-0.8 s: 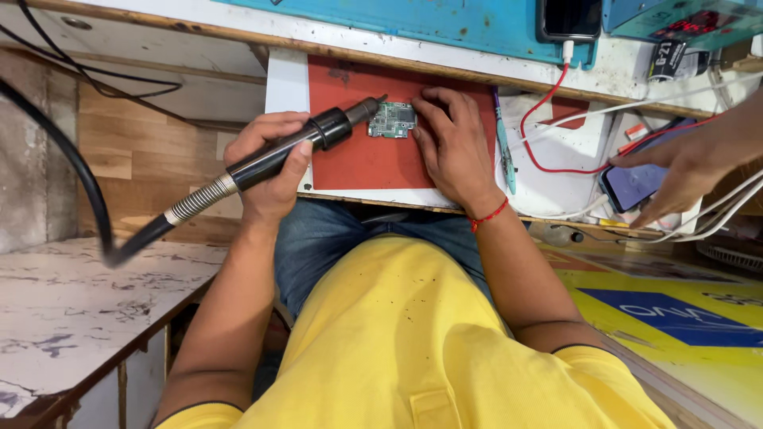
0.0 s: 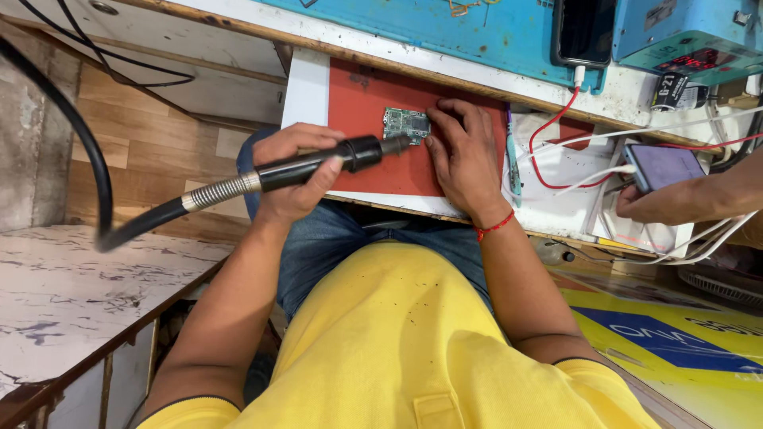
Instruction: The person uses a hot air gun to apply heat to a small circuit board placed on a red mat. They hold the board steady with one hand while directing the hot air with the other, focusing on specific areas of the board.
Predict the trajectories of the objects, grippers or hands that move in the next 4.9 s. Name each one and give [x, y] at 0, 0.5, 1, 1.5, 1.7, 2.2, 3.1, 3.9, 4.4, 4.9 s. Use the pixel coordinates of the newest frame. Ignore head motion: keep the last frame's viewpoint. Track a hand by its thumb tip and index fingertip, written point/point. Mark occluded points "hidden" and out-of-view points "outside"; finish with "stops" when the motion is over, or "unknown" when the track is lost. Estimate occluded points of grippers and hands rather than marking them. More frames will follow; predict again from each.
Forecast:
black hot air gun: [312, 166] [305, 163] [299, 158] [292, 157] [297, 163] [292, 157] [298, 157] [298, 153] [311, 166] [302, 160]
left hand: [335, 153]/[328, 141] [329, 149]/[321, 136] [323, 147]/[315, 134] [321, 149]/[312, 139] [319, 156]/[313, 144] [320, 149]/[310, 136] [319, 152]/[312, 138] [323, 153]/[315, 140] [334, 152]/[326, 139] [321, 147]/[313, 135]
right hand: [424, 135]/[426, 102] [425, 136]/[425, 105] [426, 132]/[425, 101] [425, 137]/[425, 106] [424, 141]/[424, 110] outside/[600, 427] outside/[420, 416] [427, 137]/[424, 107] [431, 141]/[429, 109] [429, 141]/[430, 109]

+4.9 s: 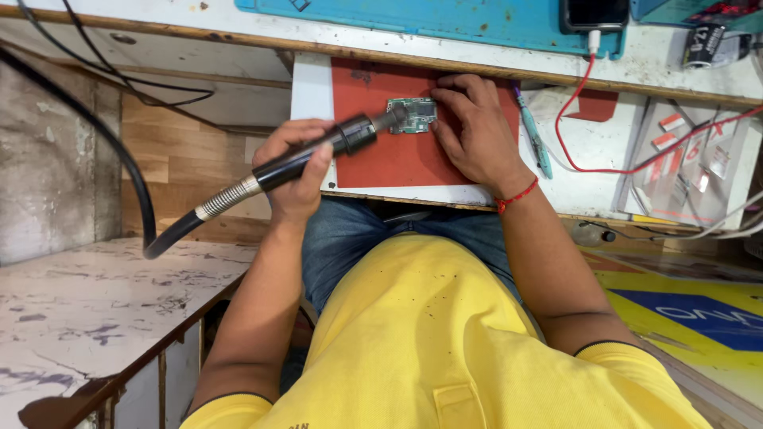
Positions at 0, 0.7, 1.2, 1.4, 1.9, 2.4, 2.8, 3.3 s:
black hot air gun: [309, 156] [313, 156] [304, 152] [308, 152] [310, 146] [306, 143] [324, 162] [318, 154]
left hand: [325, 142]/[318, 131] [330, 142]/[322, 131] [329, 141]/[319, 131] [327, 138]/[317, 126] [332, 136]/[321, 125] [331, 136]/[322, 125] [345, 149]/[333, 136] [340, 146]/[330, 134]

